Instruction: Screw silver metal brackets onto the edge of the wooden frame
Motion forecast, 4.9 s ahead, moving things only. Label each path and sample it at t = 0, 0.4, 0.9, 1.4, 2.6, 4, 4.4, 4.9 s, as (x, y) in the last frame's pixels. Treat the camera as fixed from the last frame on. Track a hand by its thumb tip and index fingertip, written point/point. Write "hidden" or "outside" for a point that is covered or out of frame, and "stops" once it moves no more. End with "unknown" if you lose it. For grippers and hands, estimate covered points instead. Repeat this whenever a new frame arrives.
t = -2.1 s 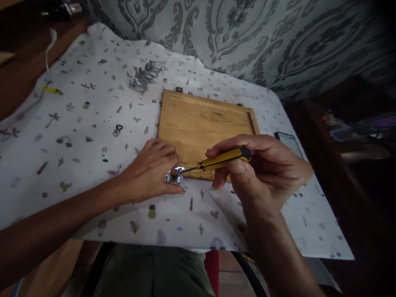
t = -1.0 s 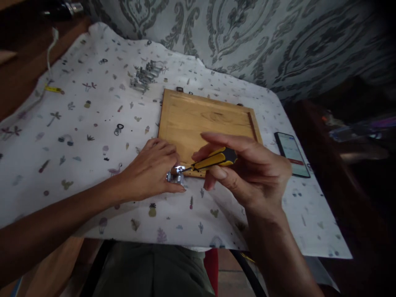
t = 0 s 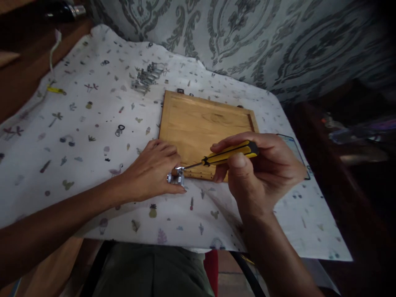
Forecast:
yellow and black screwdriver: (221, 158) (216, 157) (220, 160) (223, 161) (239, 157) (223, 159) (221, 165) (217, 163)
right hand: (228, 155)/(231, 143) (222, 155)/(224, 144) (209, 165)/(220, 153) (209, 169)/(220, 158) (233, 152)/(242, 158) (219, 164)/(218, 137) (209, 173)/(220, 160) (196, 175)/(211, 164)

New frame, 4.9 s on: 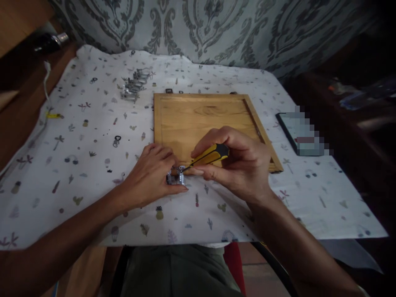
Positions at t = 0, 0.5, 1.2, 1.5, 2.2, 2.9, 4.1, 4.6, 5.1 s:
yellow and black screwdriver: (204, 159) (207, 157) (204, 150) (205, 156) (202, 154) (204, 158) (204, 152) (201, 158) (190, 158)
right hand: (184, 175)/(201, 161) (186, 171)/(199, 164) (188, 159)/(197, 157) (182, 167)/(201, 161) (187, 169)/(195, 167) (179, 171)/(198, 165) (208, 153)/(202, 137) (197, 166)/(206, 150) (190, 162)/(182, 142)

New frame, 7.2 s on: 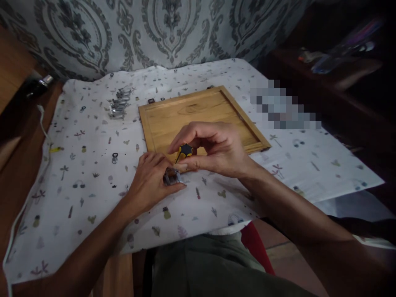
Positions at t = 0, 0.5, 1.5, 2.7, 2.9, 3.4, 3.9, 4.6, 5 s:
right hand: (172, 171)/(180, 156) (175, 170)/(170, 156) (178, 160)/(168, 147) (180, 153)/(177, 147) (181, 154)/(177, 151) (178, 155)/(176, 152) (172, 164)/(173, 157) (181, 159)/(179, 155) (183, 159)/(179, 152)

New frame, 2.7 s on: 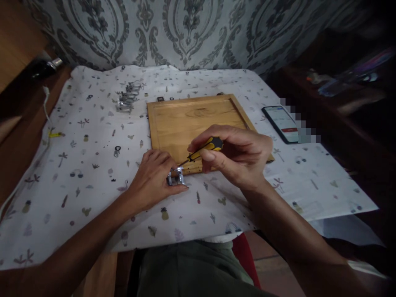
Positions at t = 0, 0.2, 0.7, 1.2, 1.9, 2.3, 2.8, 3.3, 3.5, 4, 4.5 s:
yellow and black screwdriver: (200, 153) (198, 155) (196, 155) (193, 158) (200, 160) (200, 159) (199, 159) (199, 161) (200, 163) (203, 160) (201, 159)
right hand: (194, 153)/(191, 147) (194, 155)/(190, 151) (191, 156)/(188, 152) (183, 164)/(184, 157) (194, 160)/(192, 155) (196, 160)/(191, 152) (199, 163)/(188, 148) (198, 168)/(187, 148) (192, 179)/(194, 164) (197, 164)/(199, 157) (194, 162)/(197, 159)

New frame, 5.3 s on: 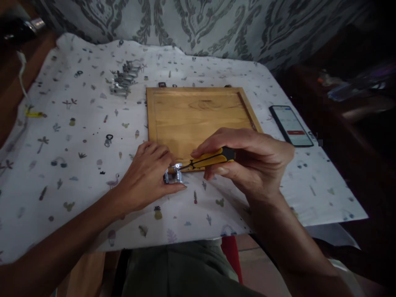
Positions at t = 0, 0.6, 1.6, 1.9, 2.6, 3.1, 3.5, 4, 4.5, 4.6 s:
yellow and black screwdriver: (207, 161) (208, 161) (212, 160) (216, 160) (228, 148) (235, 146) (235, 145) (226, 143) (245, 129) (251, 126)
left hand: (184, 186)/(172, 171) (185, 186)/(171, 173) (186, 185)/(171, 170) (186, 185)/(172, 169) (184, 185)/(173, 168) (182, 184)/(173, 168) (178, 171)/(168, 160) (149, 142)/(147, 146) (145, 137)/(141, 140) (142, 134)/(138, 137)
right hand: (207, 172)/(202, 153) (200, 175)/(204, 158) (196, 181)/(206, 159) (200, 175)/(208, 158) (218, 145)/(223, 134) (223, 142)/(227, 131) (227, 139)/(226, 131) (220, 137)/(219, 128) (242, 120)/(241, 108) (264, 107)/(254, 101)

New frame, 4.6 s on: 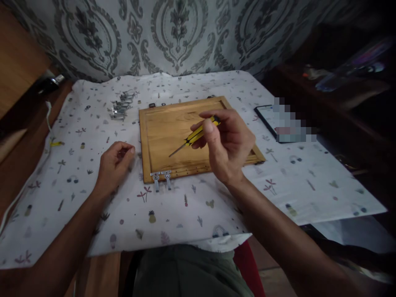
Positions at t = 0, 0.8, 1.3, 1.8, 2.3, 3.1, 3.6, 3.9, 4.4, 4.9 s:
yellow and black screwdriver: (195, 136) (212, 118) (209, 119) (204, 125) (200, 131) (202, 128) stops
silver metal bracket: hidden hidden hidden (116, 116) (112, 127) (111, 124) (183, 155) (191, 175) (186, 178) (179, 178)
left hand: (134, 150)/(132, 152) (285, 224)/(284, 194) (150, 115)/(152, 117) (116, 119)/(111, 113) (113, 127)/(109, 121) (113, 117)/(110, 118) (175, 154)/(167, 152) (190, 174)/(184, 170) (172, 158)/(172, 158) (185, 199)/(176, 173)
right hand: (204, 122)/(200, 117) (226, 100)/(216, 108) (230, 103)/(222, 105) unknown

